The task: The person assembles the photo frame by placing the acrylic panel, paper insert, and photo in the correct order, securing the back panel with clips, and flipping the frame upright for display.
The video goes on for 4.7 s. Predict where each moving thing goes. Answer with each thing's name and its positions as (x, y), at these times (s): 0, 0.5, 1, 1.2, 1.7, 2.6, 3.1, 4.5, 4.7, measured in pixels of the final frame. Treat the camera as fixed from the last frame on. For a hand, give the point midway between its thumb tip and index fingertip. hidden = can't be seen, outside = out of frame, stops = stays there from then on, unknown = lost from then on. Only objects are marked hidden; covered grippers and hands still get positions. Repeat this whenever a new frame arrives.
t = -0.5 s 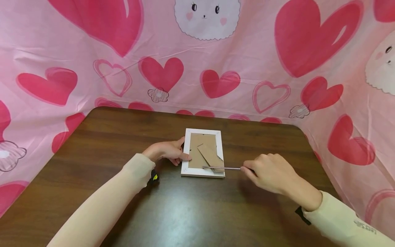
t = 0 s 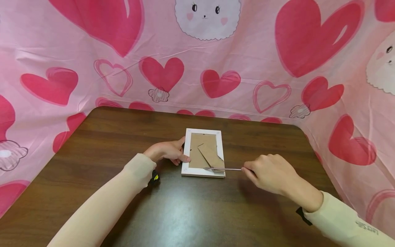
flathead screwdriver: (233, 169) (232, 170) (231, 170) (230, 170) (229, 168) (229, 168) (229, 172) (237, 157) (237, 157)
right hand: (251, 174) (249, 176) (245, 175) (242, 174) (240, 174) (239, 173) (242, 181) (251, 168) (250, 167)

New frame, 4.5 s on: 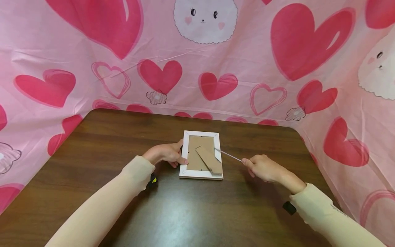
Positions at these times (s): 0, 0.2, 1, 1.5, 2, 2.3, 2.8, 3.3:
flathead screwdriver: (235, 158) (235, 158) (233, 155) (232, 155) (231, 154) (229, 155) (233, 152) (254, 144)
right hand: (249, 169) (248, 169) (246, 165) (245, 165) (243, 163) (246, 163) (248, 162) (262, 154)

